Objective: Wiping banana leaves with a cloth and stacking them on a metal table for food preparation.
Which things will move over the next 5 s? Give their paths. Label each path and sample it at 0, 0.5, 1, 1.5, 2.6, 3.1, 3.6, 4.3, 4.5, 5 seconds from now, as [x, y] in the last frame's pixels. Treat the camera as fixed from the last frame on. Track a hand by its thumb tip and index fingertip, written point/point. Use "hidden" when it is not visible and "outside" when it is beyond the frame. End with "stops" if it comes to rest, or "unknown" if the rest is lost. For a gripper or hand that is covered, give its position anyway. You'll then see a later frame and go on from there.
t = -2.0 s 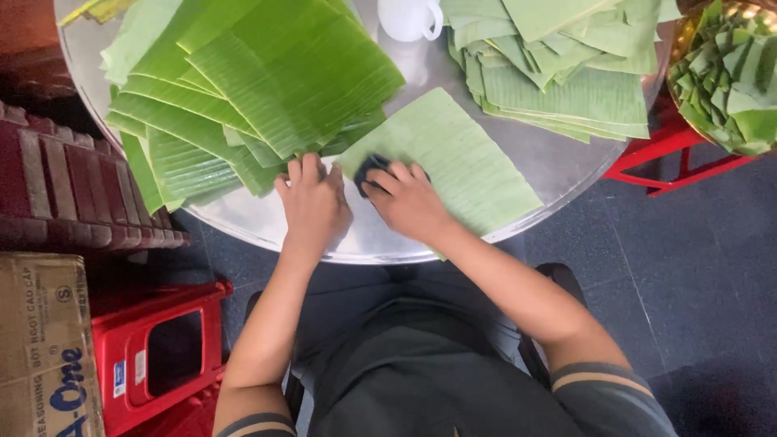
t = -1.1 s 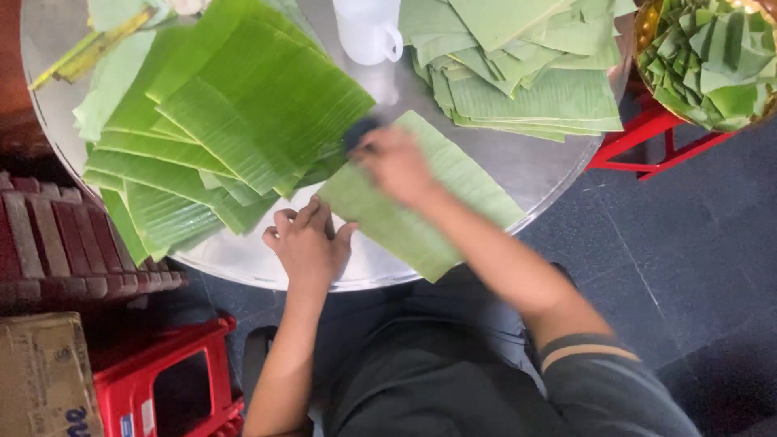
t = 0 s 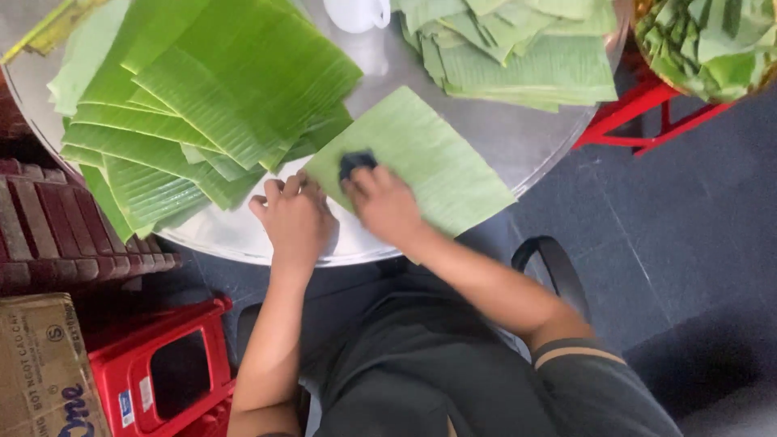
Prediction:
dark blue cloth: [357, 166] [452, 170] [568, 189] [595, 161] [430, 93] [502, 113] [510, 115] [522, 119] [525, 162] [344, 172]
square banana leaf piece: [410, 170] [406, 174] [411, 177] [408, 144] [388, 158] [404, 163] [253, 57] [243, 70] stops
square banana leaf piece: hidden hidden hidden hidden hidden hidden outside outside [477, 49] [434, 142]
left hand: [319, 201]/[313, 188] [343, 202]/[315, 188] [422, 247]/[428, 236] [319, 133]/[314, 148] [324, 174]/[317, 163] [333, 168]/[321, 158] [170, 59]/[86, 11] [464, 23]/[465, 23] [389, 142]/[392, 139] [318, 206]/[319, 202]
right hand: [362, 189]/[356, 182] [448, 191]/[444, 189] [586, 160]/[592, 147] [602, 158]/[610, 135] [421, 127]/[415, 123] [498, 134]/[496, 119] [504, 131]/[504, 118] [512, 133]/[512, 124] [529, 153]/[523, 148] [322, 190]/[312, 180]

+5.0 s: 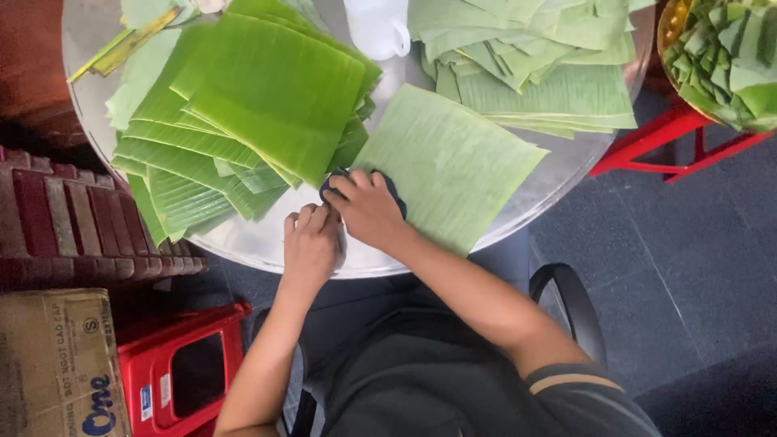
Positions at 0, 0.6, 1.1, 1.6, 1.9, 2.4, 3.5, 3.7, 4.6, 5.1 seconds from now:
dark blue cloth: [362, 189] [452, 173] [449, 104] [419, 126] [491, 149] [539, 165] [594, 200] [596, 189] [356, 176] [477, 159]
square banana leaf piece: [447, 165] [418, 169] [420, 200] [420, 206] [412, 198] [422, 198] [453, 184] [428, 188] [399, 187] [392, 190]
left hand: [335, 221]/[336, 217] [376, 219]/[328, 199] [363, 226]/[324, 191] [358, 224]/[317, 192] [358, 226]/[320, 192] [354, 223]/[320, 189] [318, 176]/[334, 178] [322, 167]/[330, 182] [321, 205]/[321, 192] [327, 207]/[323, 195]
right hand: [340, 206]/[331, 196] [455, 184]/[437, 174] [435, 125]/[430, 116] [409, 147]/[408, 146] [466, 163]/[465, 157] [520, 182]/[518, 171] [618, 183]/[618, 169] [618, 168]/[624, 146] [386, 158]/[383, 151] [459, 180]/[461, 167]

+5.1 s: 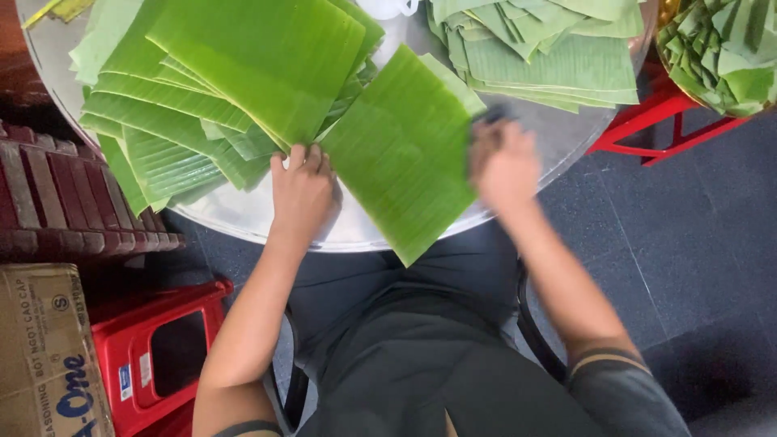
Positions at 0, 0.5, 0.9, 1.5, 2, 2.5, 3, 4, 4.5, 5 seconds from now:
dark blue cloth: [488, 126] [517, 131] [518, 127] [393, 171] [350, 132] [462, 84] [544, 133] [375, 178] [401, 103] [416, 186]
square banana leaf piece: [404, 155] [412, 175] [237, 20] [245, 17] stops
square banana leaf piece: [454, 85] [454, 85] [454, 85] [430, 126] [428, 151] [414, 150] [421, 153] [420, 175] [416, 166] [419, 162]
left hand: [331, 173]/[325, 161] [375, 245]/[386, 232] [160, 30]/outside [326, 168]/[333, 157] [354, 194]/[322, 157] [357, 191]/[324, 152] [377, 208]/[361, 186] [340, 180]/[338, 169] [333, 184]/[337, 177] [354, 173]/[337, 154]
right hand: [468, 148]/[470, 135] [522, 128]/[519, 119] [519, 129]/[519, 112] [389, 199]/[371, 190] [357, 134]/[348, 119] [441, 116]/[436, 108] [540, 142]/[540, 126] [409, 168]/[429, 117] [390, 148]/[382, 142] [413, 229]/[406, 194]

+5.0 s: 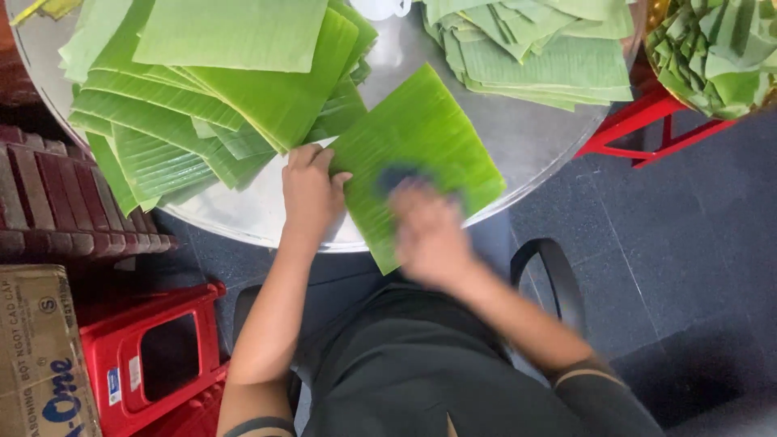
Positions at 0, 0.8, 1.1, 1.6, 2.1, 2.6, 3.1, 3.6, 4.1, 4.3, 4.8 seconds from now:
dark blue cloth: [409, 186] [557, 175] [552, 164] [559, 173] [485, 172] [346, 150] [422, 108] [389, 116] [348, 159] [370, 223] [359, 156]
square banana leaf piece: [413, 163] [252, 49] stops
ribbed banana leaf piece: hidden hidden outside outside [427, 169] [435, 180] [420, 199] [424, 188] [424, 170] [422, 166] [426, 163]
square banana leaf piece: hidden hidden hidden hidden [421, 77] [404, 72] [415, 59] stops
left hand: [347, 173]/[330, 153] outside [525, 6]/outside [479, 22]/[487, 25] [340, 174]/[340, 176] [328, 185]/[330, 172] [345, 192]/[339, 176] [352, 203]/[339, 172] [323, 174]/[326, 162] [337, 169]/[333, 146] [349, 198]/[347, 172]
right hand: [406, 229]/[399, 194] [578, 177]/[569, 165] [560, 183]/[551, 171] [570, 189]/[558, 177] [490, 191]/[483, 163] [339, 177]/[328, 156] [426, 124]/[419, 126] [386, 138]/[383, 116] [345, 180]/[339, 155] [372, 239]/[362, 221] [356, 181]/[351, 153]

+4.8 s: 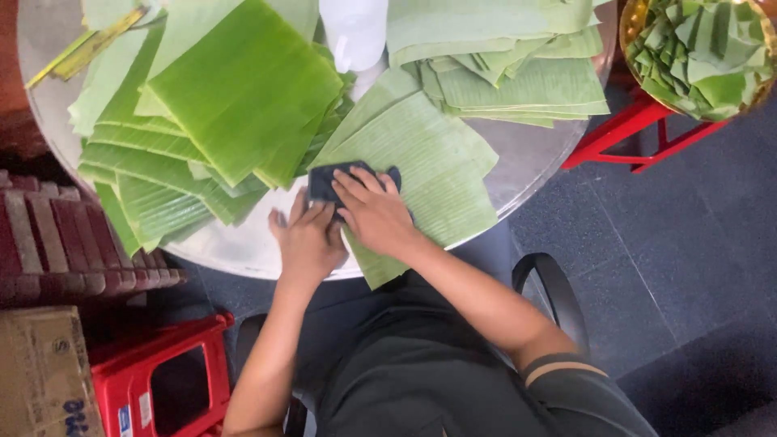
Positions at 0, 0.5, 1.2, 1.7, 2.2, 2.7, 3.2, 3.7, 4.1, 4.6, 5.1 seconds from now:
dark blue cloth: [345, 185] [344, 206] [469, 152] [482, 165] [587, 177] [460, 141] [407, 94] [481, 130] [463, 176] [545, 183] [485, 167]
ribbed banana leaf piece: [410, 187] [403, 182] [396, 184] [397, 184] [420, 200] [386, 187] [400, 180] [385, 170] [399, 169] [399, 215] [192, 107]
left hand: [338, 225]/[335, 200] [349, 243]/[331, 217] [367, 257]/[333, 199] [371, 261]/[352, 220] [394, 264]/[399, 269] [312, 176]/[292, 177] [305, 193]/[309, 182] [331, 196]/[307, 181] [339, 206]/[313, 176] [368, 278]/[375, 276] [92, 106]/[39, 88]
right hand: [344, 208]/[338, 182] [354, 217]/[349, 196] [466, 173]/[463, 160] [485, 186]/[483, 171] [622, 163]/[614, 154] [468, 161]/[479, 134] [397, 124]/[393, 112] [467, 152]/[466, 143] [467, 196]/[464, 182] [569, 169]/[558, 168] [498, 162]/[491, 150]

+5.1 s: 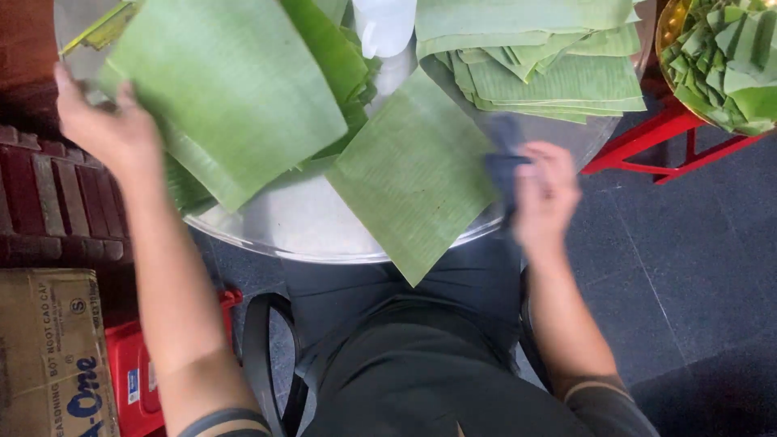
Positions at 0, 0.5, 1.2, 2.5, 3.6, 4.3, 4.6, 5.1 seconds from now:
dark blue cloth: [507, 170] [341, 154] [369, 197] [432, 186] [423, 188] [432, 218] [453, 228] [464, 205]
ribbed banana leaf piece: [226, 90] [222, 115] stops
square banana leaf piece: [419, 174] [418, 154] [437, 186] stops
left hand: [130, 82]/[82, 61] [329, 195]/[327, 173] [352, 219]/[344, 182] [357, 197]/[377, 180] [347, 128]/[354, 123] [371, 192]/[360, 176] [417, 198]/[413, 205] [380, 202]/[401, 196]
right hand: [522, 167]/[516, 154] [337, 175]/[326, 165] [371, 160]/[367, 134] [475, 139]/[452, 117] [452, 115]/[463, 106] [493, 196]/[503, 185] [493, 195]/[494, 202] [440, 205]/[457, 192]

